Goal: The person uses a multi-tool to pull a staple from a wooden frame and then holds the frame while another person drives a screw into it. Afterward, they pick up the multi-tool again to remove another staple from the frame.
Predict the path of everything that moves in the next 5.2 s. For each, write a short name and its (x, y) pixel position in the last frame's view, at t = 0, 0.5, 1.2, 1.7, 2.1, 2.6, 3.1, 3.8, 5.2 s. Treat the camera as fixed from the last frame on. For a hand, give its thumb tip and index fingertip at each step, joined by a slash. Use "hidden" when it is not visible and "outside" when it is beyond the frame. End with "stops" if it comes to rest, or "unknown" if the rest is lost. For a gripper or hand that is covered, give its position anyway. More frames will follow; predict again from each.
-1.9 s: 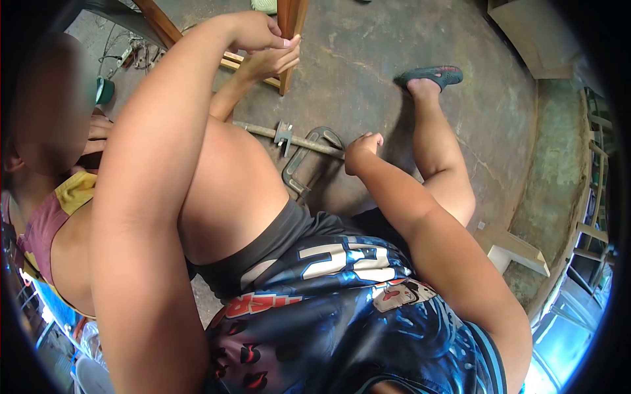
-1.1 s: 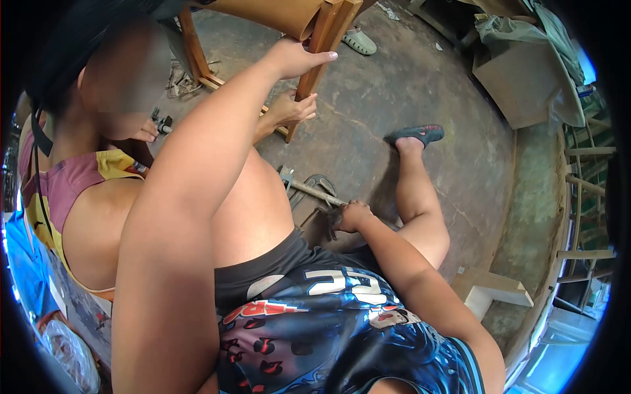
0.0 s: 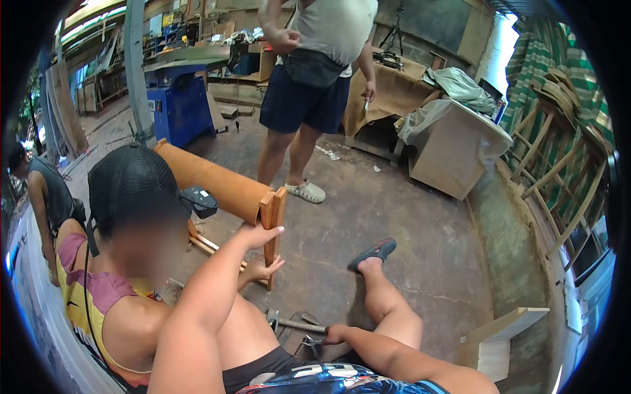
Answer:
metal multi-tool pliers: (312, 344) (188, 240) stops
left hand: (282, 230)/(273, 222) (284, 237)/(271, 226) (280, 245)/(266, 233) (275, 238)/(257, 228) (269, 233)/(254, 229) (278, 231)/(264, 233) (274, 227)/(261, 225) (279, 231)/(264, 229) (281, 233)/(267, 228)
right hand: (321, 344)/(326, 335) (317, 254)/(328, 249) (286, 334)/(285, 321) (293, 342)/(290, 335) (314, 350)/(323, 352) (320, 347)/(325, 342) (331, 369)/(330, 368) (325, 364)/(330, 360) (323, 349)/(325, 346)

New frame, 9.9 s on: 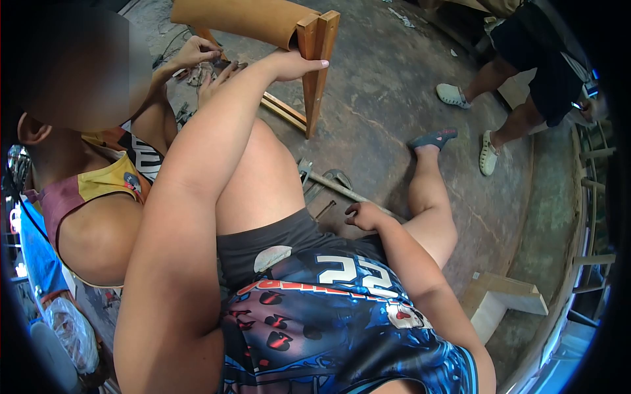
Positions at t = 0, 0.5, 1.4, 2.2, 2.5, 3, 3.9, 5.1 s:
wooden frame with tan leather panel: (281, 33) (281, 33) (284, 28) (279, 32) (284, 28) (293, 23) (297, 31) (316, 41)
left hand: (327, 65)/(312, 59) (328, 63)/(314, 56) (331, 60)/(314, 57) (329, 60)/(313, 54) (334, 51)/(313, 48) (343, 41)/(324, 41) (361, 64)/(352, 54) (352, 54)/(340, 59)
right hand: (348, 222)/(348, 214) (348, 222)/(348, 214) (349, 221)/(349, 213) (339, 236)/(331, 223) (338, 228)/(328, 213) (328, 111)/(339, 99) (333, 120)/(335, 107) (376, 193)/(375, 194)

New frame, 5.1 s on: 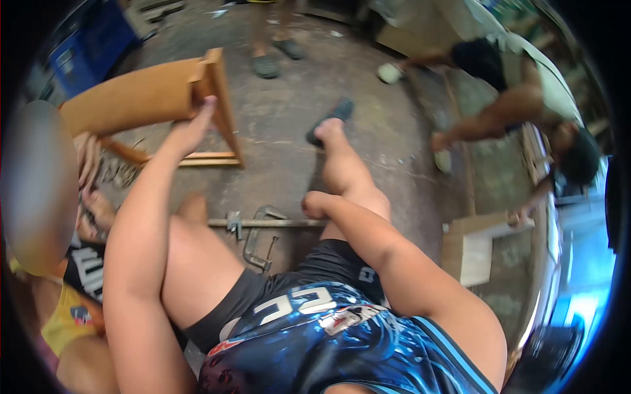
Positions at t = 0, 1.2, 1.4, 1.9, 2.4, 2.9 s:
wooden frame with tan leather panel: (177, 103) (172, 92) (168, 94) (172, 94) (174, 96) (182, 105)
left hand: (213, 100)/(210, 107) (215, 84)/(212, 89) (214, 84)/(210, 87) (214, 88)/(212, 91) (214, 85)/(210, 87) (247, 128)/(225, 136)
right hand: (307, 212)/(307, 212) (308, 201)/(303, 202) (306, 202)/(303, 203) (298, 162)/(286, 163) (320, 159)/(304, 163) (348, 164)/(340, 163)

